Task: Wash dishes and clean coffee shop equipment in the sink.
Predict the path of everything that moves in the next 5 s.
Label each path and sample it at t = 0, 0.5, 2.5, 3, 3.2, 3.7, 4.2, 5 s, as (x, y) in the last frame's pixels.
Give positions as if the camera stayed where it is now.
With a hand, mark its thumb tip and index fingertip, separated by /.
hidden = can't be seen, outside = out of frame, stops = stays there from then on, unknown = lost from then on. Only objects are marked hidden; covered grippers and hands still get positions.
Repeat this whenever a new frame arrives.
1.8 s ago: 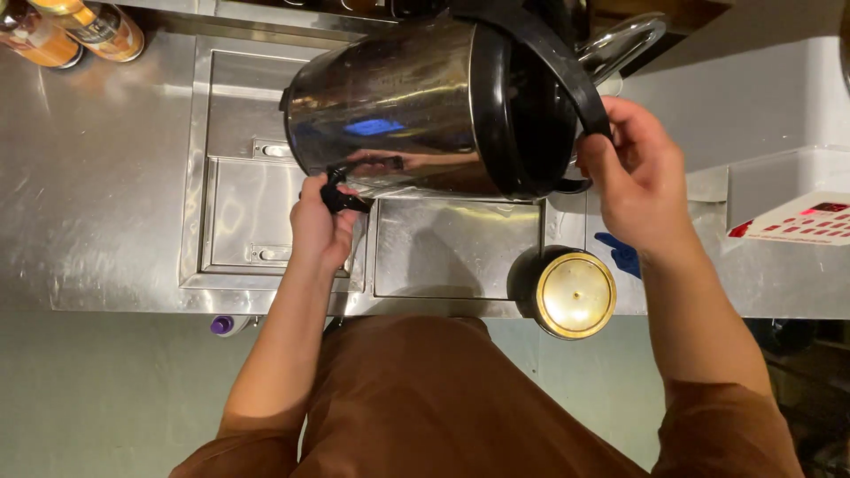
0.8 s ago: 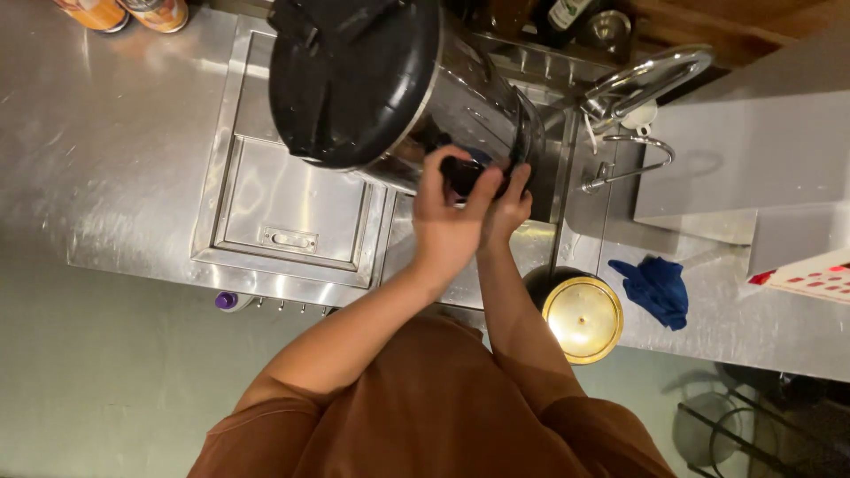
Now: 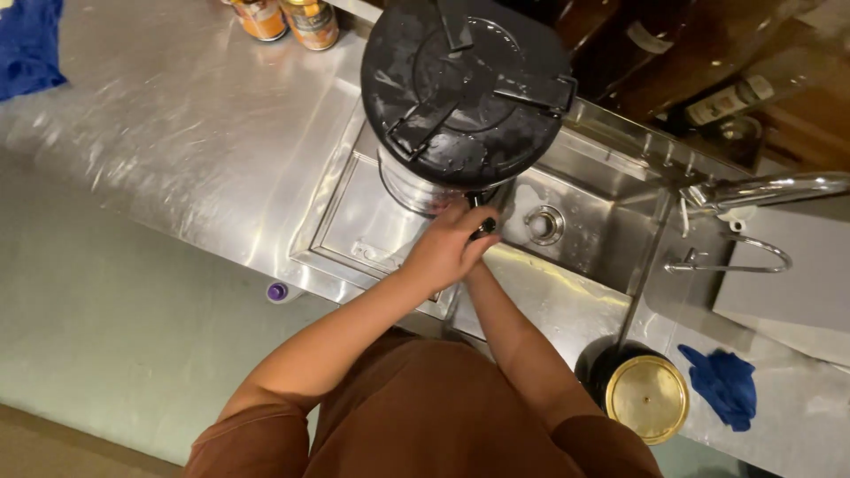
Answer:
steel and black drink dispenser urn: (454, 113) (428, 116) stops
left hand: (496, 241)/(493, 216) (456, 251)/(443, 195) unknown
right hand: (492, 207)/(492, 212) (647, 343)/(659, 337) outside outside outside outside outside outside

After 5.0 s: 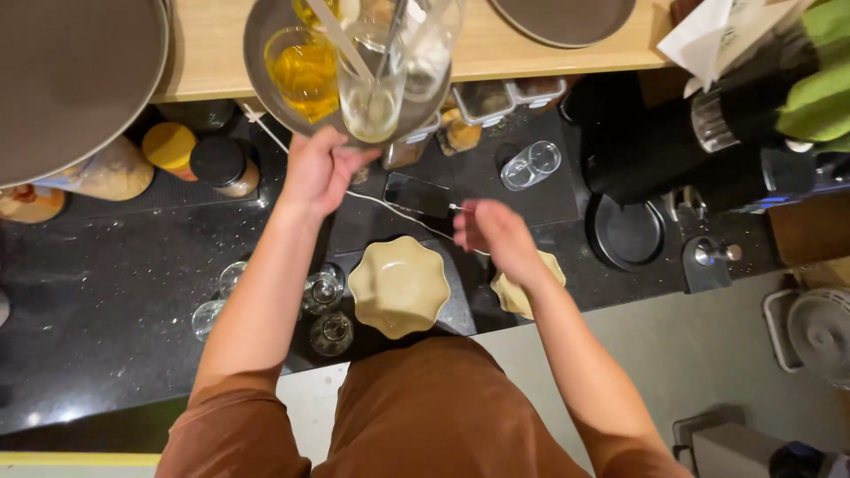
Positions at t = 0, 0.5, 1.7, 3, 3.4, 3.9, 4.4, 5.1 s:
round brown serving tray: (348, 53) (363, 98) (717, 275) outside outside outside stops
tall clear glass with drink dregs: (372, 90) (378, 141) (692, 337) outside outside outside outside outside
tall clear glass: (428, 50) (451, 96) (675, 375) outside outside outside stops
small glass tea cup: (323, 8) (341, 59) (702, 249) outside outside outside stops
small glass tea cup: (303, 70) (306, 123) (671, 227) outside outside outside stops
clear glass saucer: hidden (406, 55) (744, 327) outside outside outside stops
long thin metal spoon: (392, 40) (400, 116) (668, 340) outside outside outside outside outside
translucent drinking straw: (340, 40) (341, 114) (699, 308) outside outside outside outside outside
translucent drinking straw: hidden (462, 94) (661, 404) outside outside hidden hidden outside
crumpled white napkin: (428, 60) (441, 92) (676, 377) outside outside outside stops
tea-soaked white napkin: hidden (358, 55) (728, 272) outside outside outside stops
left hand: (343, 135)/(347, 101) (341, 188)/(348, 146) (674, 282)/(703, 270) outside outside outside outside outside
right hand: (481, 209)/(464, 208) (471, 95)/(452, 107) (829, 417)/(797, 385) outside outside outside outside outside

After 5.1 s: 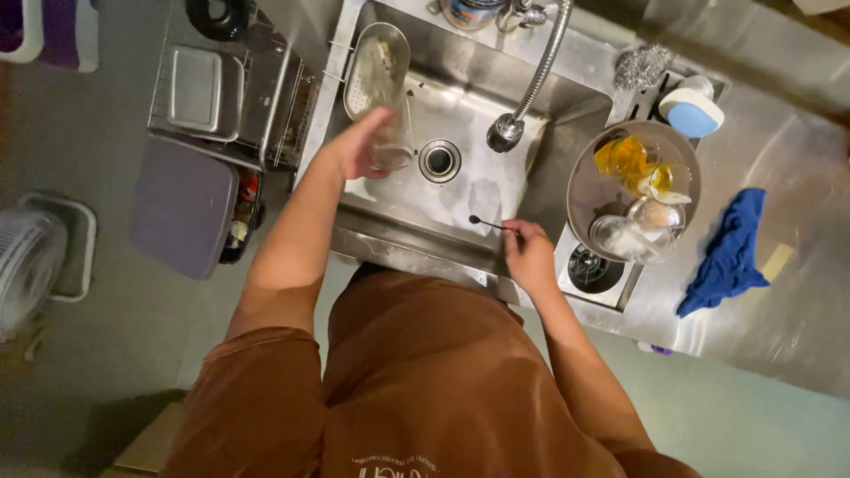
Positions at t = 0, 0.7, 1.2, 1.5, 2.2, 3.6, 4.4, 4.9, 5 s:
tall clear glass with drink dregs: (389, 138) (556, 87) (535, 83) (658, 148) stops
tall clear glass: (627, 239) (627, 239) (627, 239) (627, 239) (572, 216) (401, 217) (387, 207) stops
long thin metal spoon: (493, 224) (450, 202) (417, 152) stops
long metal spoon: hidden hidden hidden hidden hidden (412, 151) (401, 166) (403, 166) (408, 157)
translucent drinking straw: (381, 73) (536, 87) (642, 96) stops
translucent drinking straw: (643, 244) (643, 244) (643, 244) (643, 244) (600, 219) (377, 155) hidden hidden hidden
crumpled white napkin: (624, 239) (624, 239) (624, 239) (624, 239) (563, 218) (399, 210) (390, 204) (388, 201) (383, 206)
left hand: (391, 114)/(400, 124) (456, 149)/(456, 130) (464, 140)/(456, 96) (452, 148)/(428, 104) (571, 245)/(583, 195) (399, 207)/(405, 213) (401, 226)/(370, 186) (401, 223)/(366, 193) (398, 229)/(363, 204)
right hand: (509, 231)/(507, 224) (464, 225)/(468, 227) (574, 232)/(576, 221) (599, 193)/(646, 162) (572, 237)/(608, 199) (428, 128)/(424, 135) (413, 139)/(411, 148) (404, 161)/(401, 172) (411, 151)/(407, 160)

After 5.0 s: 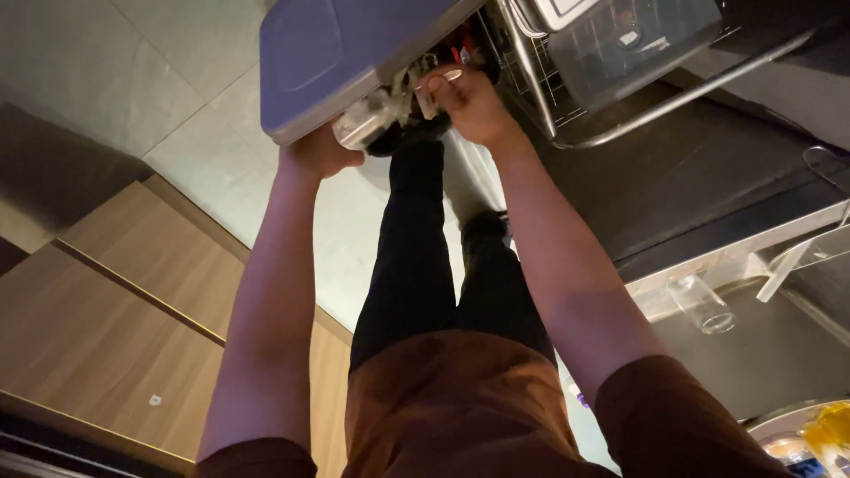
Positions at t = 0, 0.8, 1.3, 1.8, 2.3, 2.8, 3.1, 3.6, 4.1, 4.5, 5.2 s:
tall clear glass: (365, 121) (334, 126) (316, 156) (519, 211) (604, 165) (628, 107) stops
small glass tea cup: (688, 212) (688, 212) (688, 212) (688, 212) (688, 212) (688, 212) (730, 335) (693, 391) (573, 122) (583, 38) (532, 96)
long metal spoon: (425, 88) (387, 105) (384, 85) (565, 234) (518, 227) (514, 210) stops
crumpled white napkin: (361, 123) (367, 103) outside stops
tea-soaked white napkin: (698, 231) (698, 231) (698, 231) (698, 231) (698, 231) (698, 231) (737, 342) (692, 387) (566, 118) outside outside
left hand: (363, 162)/(340, 104) (334, 164)/(307, 98) (333, 194)/(292, 128) (534, 283)/(542, 177) (597, 206)/(630, 152) (615, 157)/(651, 92) (593, 187)/(604, 126) (642, 399)/(695, 373) (611, 207)/(604, 185) (644, 55)/(639, 78) (536, 139)/(561, 77)
right hand: (433, 81)/(422, 87) (406, 103)/(397, 103) (428, 91)/(419, 84) (612, 266)/(605, 263) (516, 261)/(521, 241) (712, 419)/(758, 436) (744, 365)/(807, 392) (707, 424)/(777, 440) (623, 354)/(689, 309) (596, 361)/(614, 349) (639, 370)/(654, 362)

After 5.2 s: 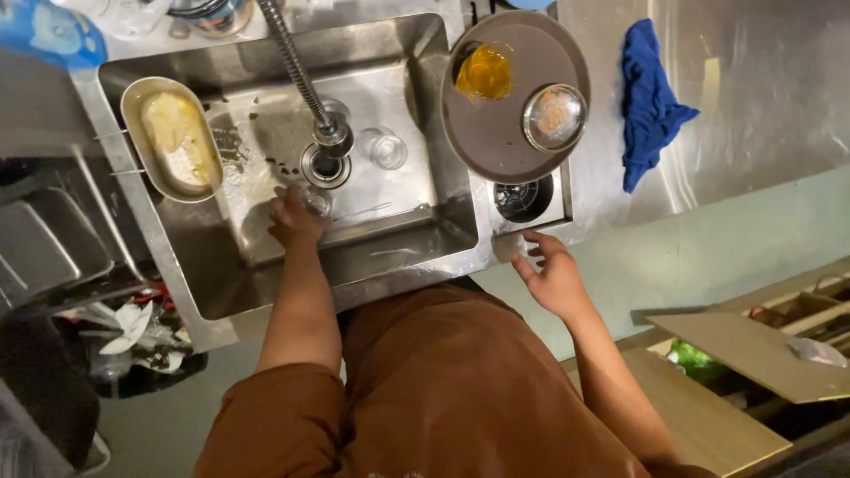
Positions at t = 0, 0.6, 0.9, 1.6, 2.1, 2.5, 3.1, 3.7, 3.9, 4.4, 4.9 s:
small glass tea cup: (311, 202) (316, 217) (319, 224) stops
small glass tea cup: (483, 72) (492, 81) (454, 193) (287, 157) (403, 212) (402, 204) stops
clear glass saucer: (554, 117) (554, 117) (554, 117) (554, 117) (554, 117) (554, 117) (535, 125) (360, 217) (368, 211) (343, 193) (343, 193)
left hand: (333, 221)/(295, 189) (370, 226)/(338, 198) (426, 257)/(388, 205) (265, 159)/(289, 161) (402, 235)/(399, 195) (406, 200)/(416, 183) (280, 251)/(270, 238) (245, 283)/(240, 280) (238, 283)/(234, 280) (246, 271)/(243, 268) (252, 251)/(250, 250)
right hand: (515, 257)/(527, 231) (455, 101)/(498, 67) (412, 233)/(431, 178) (450, 249)/(458, 220) (509, 251)/(518, 234) (537, 196)/(591, 157) (529, 167)/(530, 90) (368, 232)/(338, 196) (363, 214)/(349, 194) (360, 194)/(367, 174) (316, 53)/(299, 15)

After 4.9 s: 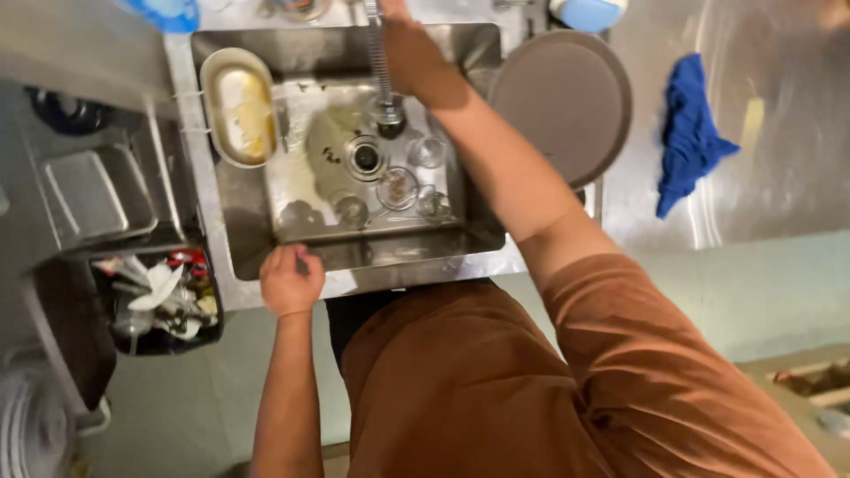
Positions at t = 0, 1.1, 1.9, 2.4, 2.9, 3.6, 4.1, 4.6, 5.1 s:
round brown serving tray: (559, 109) (627, 109) (570, 142) stops
clear glass saucer: (398, 189) (415, 191) (408, 189) (401, 186) (357, 195) (363, 188) (367, 183) (390, 187) (547, 175)
left hand: (306, 254)/(304, 253) (415, 202)/(410, 192) (404, 181)/(397, 174) (395, 194)/(384, 182) (355, 193)/(355, 187) (350, 155)/(367, 158) (344, 143)/(359, 155) (364, 178)/(358, 167) (388, 188)/(372, 166)
right hand: (392, 54)/(381, 13) (638, 174)/(615, 187) (538, 239)/(526, 236) (427, 187)/(421, 184) (366, 188)/(381, 184) (355, 193)/(356, 178) (370, 175)/(364, 175) (404, 185)/(397, 178) (571, 192)/(561, 186)

